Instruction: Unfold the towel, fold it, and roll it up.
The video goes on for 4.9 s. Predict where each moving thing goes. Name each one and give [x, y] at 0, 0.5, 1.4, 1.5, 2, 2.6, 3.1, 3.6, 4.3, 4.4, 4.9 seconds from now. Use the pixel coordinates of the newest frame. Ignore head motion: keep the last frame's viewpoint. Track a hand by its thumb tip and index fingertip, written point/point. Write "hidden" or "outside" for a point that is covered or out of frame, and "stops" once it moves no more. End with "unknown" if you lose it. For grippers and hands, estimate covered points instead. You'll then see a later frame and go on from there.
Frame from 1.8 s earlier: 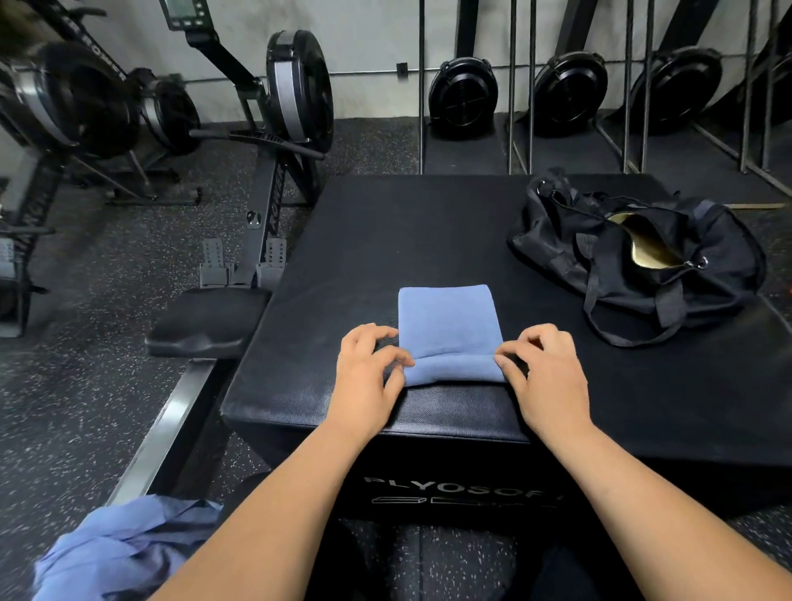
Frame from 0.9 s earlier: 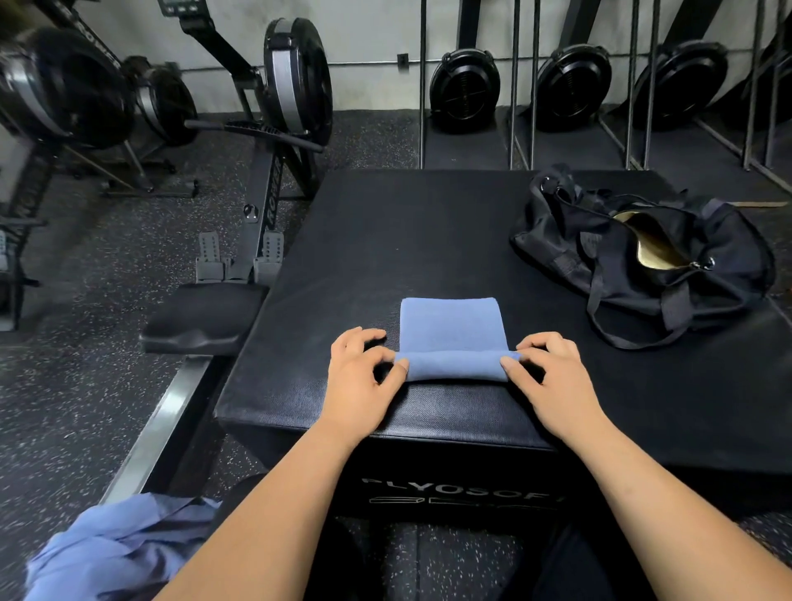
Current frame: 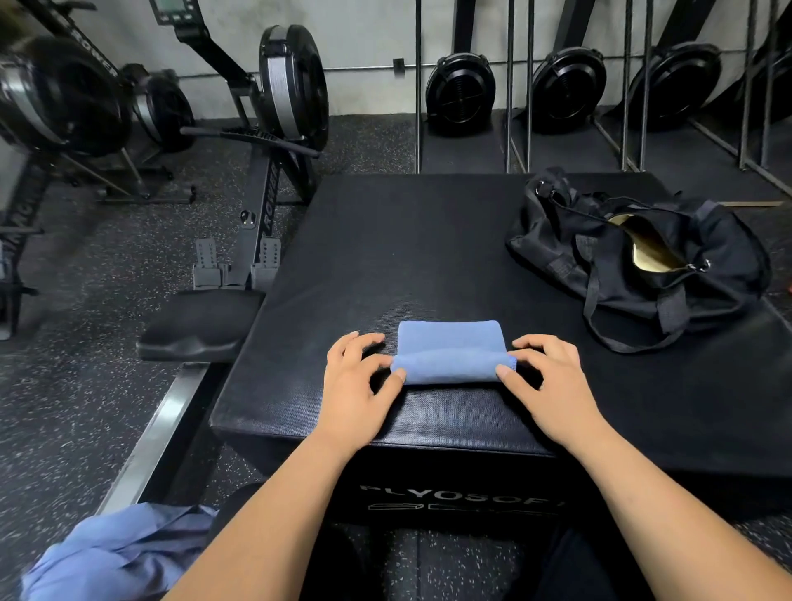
blue towel: [452, 356] [452, 360] [444, 358] [446, 353] [410, 341] [376, 329] [356, 279] [347, 233] [347, 217] [347, 216] [341, 214]
left hand: [399, 369]/[397, 371] [402, 366]/[402, 348] [399, 354]/[398, 344] [400, 345]/[397, 339] [410, 357]/[398, 323] [365, 355]/[361, 321] [330, 309]/[317, 279] [320, 289]/[302, 268] stops
right hand: [502, 371]/[505, 365] [505, 364]/[503, 349] [490, 349]/[482, 343] [487, 361]/[480, 339] [429, 363]/[445, 385] [377, 372]/[378, 327] [350, 310]/[356, 281] [339, 253]/[346, 231] [342, 242]/[340, 220] [342, 242]/[340, 220] [339, 248]/[334, 218]

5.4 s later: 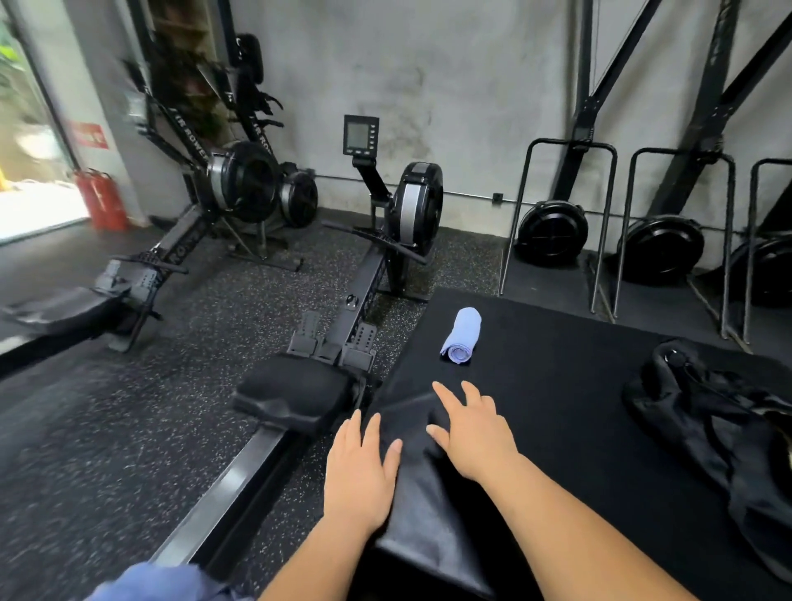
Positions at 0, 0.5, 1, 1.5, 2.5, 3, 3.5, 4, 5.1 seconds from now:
blue towel: hidden hidden hidden outside outside outside outside outside [538, 534]
left hand: [394, 441]/[373, 413] [265, 587]/[241, 537] outside outside outside outside outside outside [471, 451]/[489, 392]
right hand: [430, 422]/[439, 379] [303, 539]/[309, 471] outside outside outside outside/[121, 600] outside/[87, 577] [26, 571]/[41, 488] [657, 423]/[649, 437]

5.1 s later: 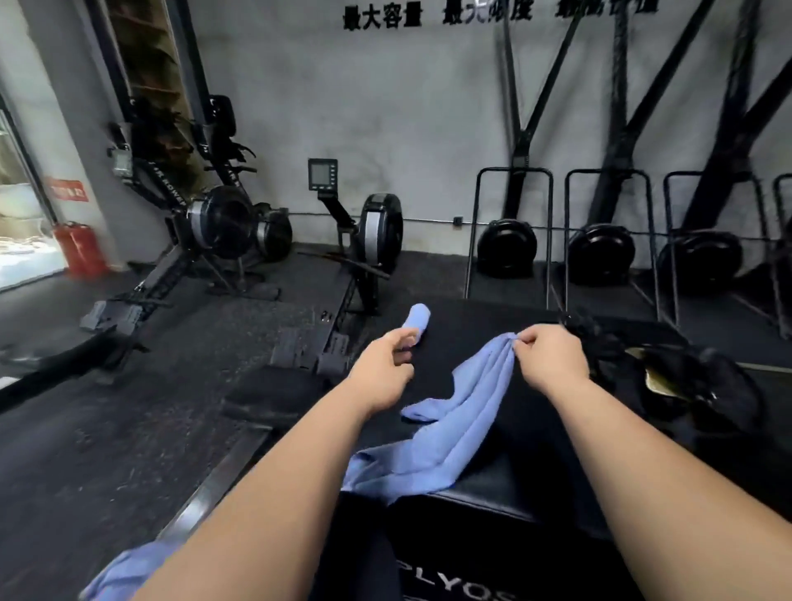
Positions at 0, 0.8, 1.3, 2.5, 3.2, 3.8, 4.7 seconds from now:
blue towel: [452, 427] [472, 433] [492, 422] [478, 413] [494, 440] [487, 435] [480, 425]
left hand: [400, 374]/[412, 336] [462, 422]/[448, 402] [486, 432]/[481, 410] [431, 447]/[435, 430] [476, 468]/[472, 439] [444, 438]/[442, 435] [437, 443]/[448, 448]
right hand: [520, 343]/[515, 352] [503, 423]/[504, 415] [505, 419]/[523, 403] [470, 460]/[474, 453] [540, 458]/[539, 450] [531, 453]/[535, 450] [501, 461]/[500, 449]

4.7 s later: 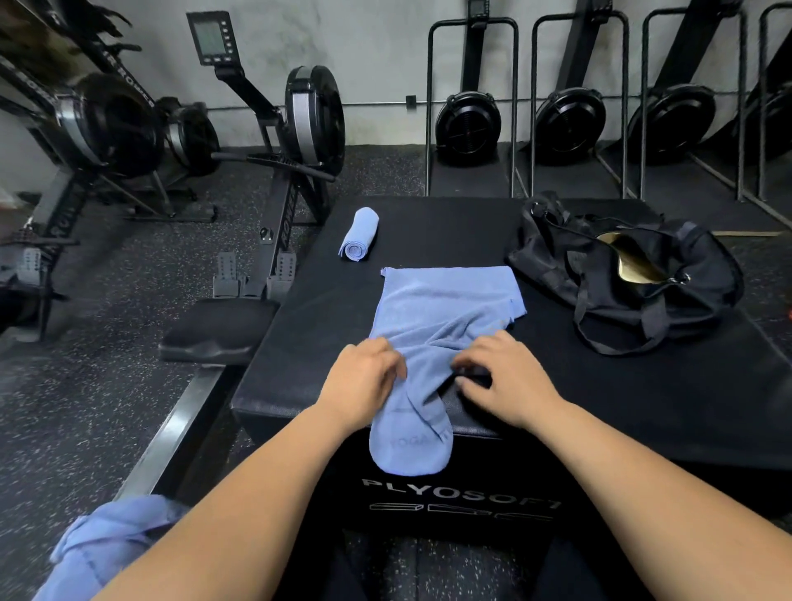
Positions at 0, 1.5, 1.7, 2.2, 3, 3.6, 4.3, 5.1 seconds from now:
blue towel: [433, 347] [439, 312] [440, 309] [444, 314] [442, 321] [447, 318] [452, 363] [445, 360]
left hand: [385, 373]/[400, 375] [397, 353]/[398, 354] [390, 332]/[392, 338] [380, 334]/[383, 330] [350, 301]/[352, 302] [387, 325]/[384, 331] [383, 354]/[379, 361] [383, 289]/[387, 293]
right hand: [459, 382]/[457, 368] [444, 353]/[448, 347] [428, 344]/[446, 350] [394, 371]/[425, 375] [553, 280]/[551, 275] [498, 326]/[500, 328] [522, 358]/[530, 363] [527, 297]/[524, 299]

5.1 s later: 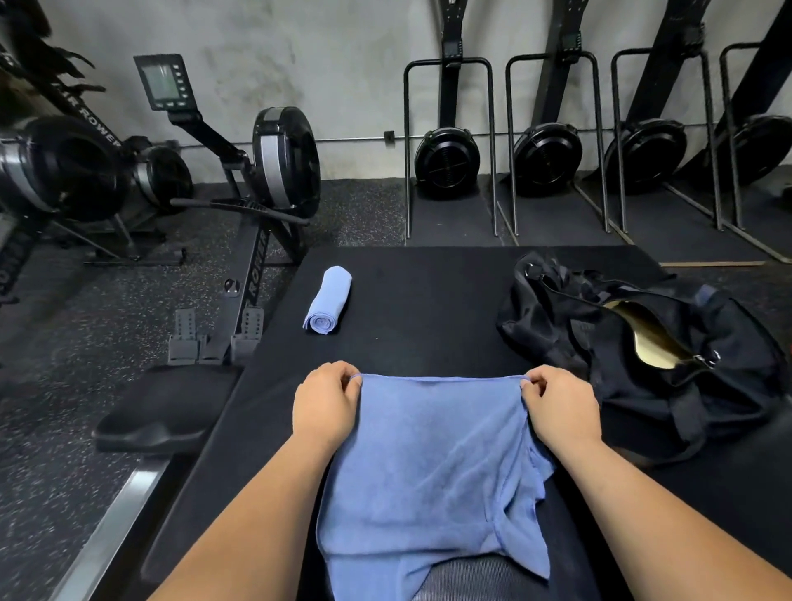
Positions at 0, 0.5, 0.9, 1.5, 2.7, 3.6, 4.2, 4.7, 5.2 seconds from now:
blue towel: [433, 471] [434, 470] [432, 466] [432, 471] [437, 429] [448, 577] [434, 490] [421, 457] [420, 467]
left hand: [354, 378]/[358, 383] [358, 382]/[359, 388] [351, 383]/[352, 379] [308, 374]/[300, 373] [194, 258]/[192, 263] [252, 351]/[254, 362] [332, 364]/[337, 345] [415, 484]/[401, 433] [441, 525]/[427, 461]
right hand: [529, 382]/[524, 384] [521, 385]/[523, 387] [523, 385]/[528, 376] [568, 348]/[567, 342] [677, 249]/[701, 244] [632, 354]/[625, 352] [540, 367]/[536, 365] [522, 462]/[507, 436] [501, 583]/[533, 565]

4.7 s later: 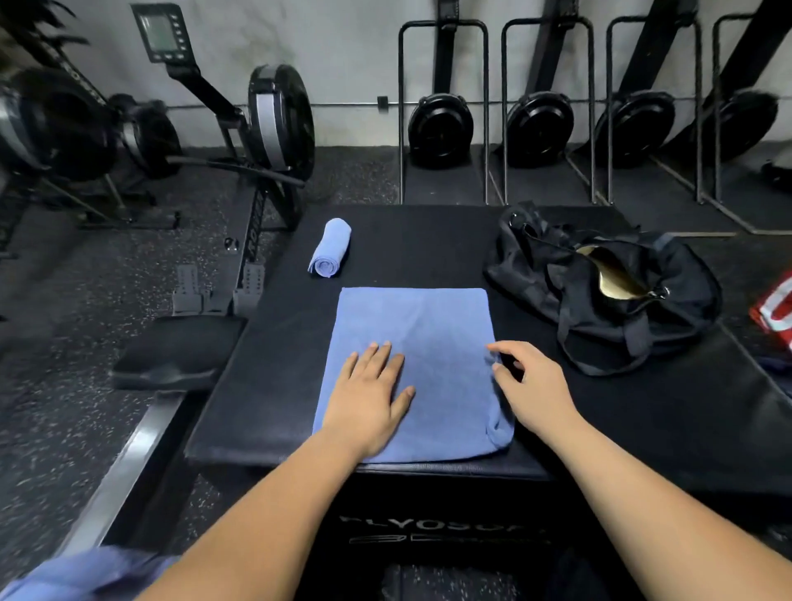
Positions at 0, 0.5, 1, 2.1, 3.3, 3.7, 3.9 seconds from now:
left hand: [411, 386]/[398, 353] [432, 416]/[421, 373] [433, 417]/[421, 372] [438, 424]/[425, 375] [375, 483]/[375, 434] [367, 469]/[359, 455] [361, 463]/[358, 452]
right hand: [500, 372]/[488, 352] [479, 455]/[504, 443] [529, 441]/[530, 424] [481, 463]/[484, 414] [485, 477]/[486, 431] [500, 464]/[501, 462] [503, 451]/[505, 451]

